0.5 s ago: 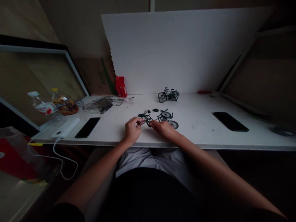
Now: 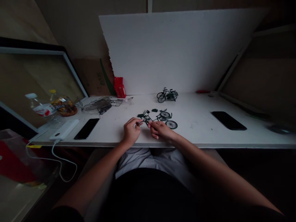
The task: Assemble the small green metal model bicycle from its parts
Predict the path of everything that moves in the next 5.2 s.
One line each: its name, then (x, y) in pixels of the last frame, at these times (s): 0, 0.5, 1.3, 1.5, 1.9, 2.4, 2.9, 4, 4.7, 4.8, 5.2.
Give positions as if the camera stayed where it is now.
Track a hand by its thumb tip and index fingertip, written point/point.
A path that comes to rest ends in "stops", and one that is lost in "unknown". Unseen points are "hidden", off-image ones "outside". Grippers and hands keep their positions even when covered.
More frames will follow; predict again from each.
green model bicycle frame: (148, 118) (148, 118) (148, 118) (147, 118) (145, 117) (144, 118) (143, 118) (137, 115) (136, 113) stops
small black screwdriver: (145, 121) (163, 110) (175, 113) (178, 116) stops
left hand: (138, 123)/(143, 122) (138, 118)/(138, 117) (140, 117)/(138, 119) (138, 118)/(137, 119) (136, 122)/(137, 121) (135, 122)/(136, 121) (139, 120)/(138, 112) (134, 114)/(134, 116) (130, 113)/(133, 116) stops
right hand: (149, 121)/(150, 128) (166, 111)/(164, 116) (171, 113)/(171, 112) (156, 120)/(154, 119) (151, 124)/(148, 124) (153, 122)/(150, 123) (153, 122)/(152, 122) (171, 118)/(168, 116) (158, 122)/(155, 123) (158, 122)/(156, 123) (160, 119)/(157, 121)

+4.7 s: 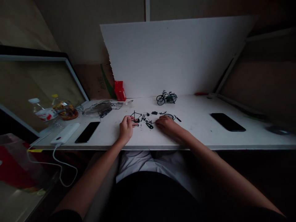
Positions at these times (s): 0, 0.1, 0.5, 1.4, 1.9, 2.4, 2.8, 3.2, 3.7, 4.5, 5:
green model bicycle frame: (136, 116) (136, 116) (136, 116) (138, 117) (138, 117) (137, 117) (133, 114) (129, 111) (131, 114) (129, 113) (134, 115)
thin dark green bicycle fork: (154, 123) (154, 123) (155, 123) (161, 115) (158, 117) (156, 122) (161, 122) (162, 124) (162, 124) (162, 124) hidden
left hand: (131, 116)/(133, 119) (131, 116)/(133, 119) (130, 116)/(133, 119) (133, 117)/(135, 120) (133, 117)/(135, 120) (133, 117)/(135, 120) (129, 115)/(131, 118) (124, 113)/(127, 114) (131, 115)/(128, 115) (131, 115)/(126, 114) (136, 118)/(131, 118)
right hand: (158, 124)/(155, 125) (158, 124)/(156, 126) (160, 122)/(157, 123) (164, 110)/(160, 114) (163, 112)/(159, 115) (159, 118)/(160, 122) (162, 119)/(163, 123) (165, 114)/(163, 115) unknown

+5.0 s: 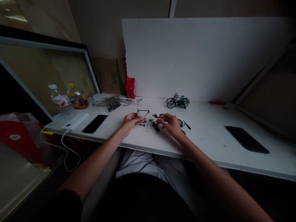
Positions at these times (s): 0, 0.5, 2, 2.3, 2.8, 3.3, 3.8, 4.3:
green model bicycle frame: (142, 114) (145, 118) (148, 120) (148, 123) (147, 122) stops
left hand: (144, 117)/(138, 116) (149, 122)/(143, 120) (151, 125)/(147, 121) (152, 129)/(150, 124) (152, 128)/(151, 124) (152, 129)/(151, 126) (152, 129)/(151, 125) (157, 128)/(156, 125)

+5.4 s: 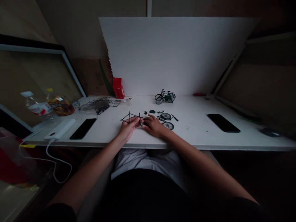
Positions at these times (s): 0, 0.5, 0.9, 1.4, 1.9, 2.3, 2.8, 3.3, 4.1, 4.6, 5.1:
left hand: (139, 119)/(139, 119) (141, 120)/(142, 120) (143, 121)/(143, 121) stops
right hand: (142, 127)/(141, 123) (149, 118)/(146, 117) (148, 116)/(146, 113) (146, 117)/(145, 116) (147, 118)/(144, 115) (147, 119)/(144, 116) (146, 119)/(143, 117) (144, 119)/(142, 116) (148, 117)/(145, 115) (149, 115)/(147, 120) (147, 119)/(146, 115)

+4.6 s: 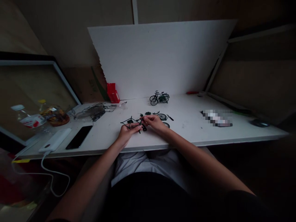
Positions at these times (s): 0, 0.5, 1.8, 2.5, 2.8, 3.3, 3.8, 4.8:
left hand: (141, 126)/(140, 124) (140, 126)/(140, 124) (139, 125)/(139, 125) (139, 124)/(139, 123) (138, 123)/(138, 123) (136, 121)/(133, 123) (134, 121)/(134, 125) (134, 124)/(134, 125)
right hand: (143, 118)/(142, 123) (142, 121)/(141, 118) (140, 120)/(141, 124) (141, 117)/(143, 121) (141, 118)/(142, 121) (141, 119)/(138, 118) (140, 124)/(140, 121) (140, 127)/(141, 126)

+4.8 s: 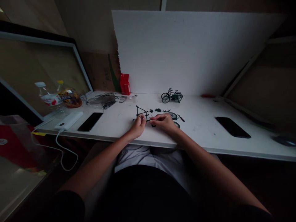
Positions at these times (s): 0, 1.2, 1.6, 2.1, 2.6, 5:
green model bicycle frame: (143, 113) (147, 116) (147, 117) (148, 118) (149, 118) (140, 109)
left hand: (145, 119)/(144, 119) (151, 119)/(148, 110) (149, 116)/(148, 112) (152, 120)/(152, 116) (152, 121)/(151, 117) (134, 102)/(135, 109)
right hand: (151, 122)/(151, 121) (155, 110)/(153, 113) (152, 114)/(151, 111) (151, 119)/(151, 114) (153, 118)/(153, 116) unknown

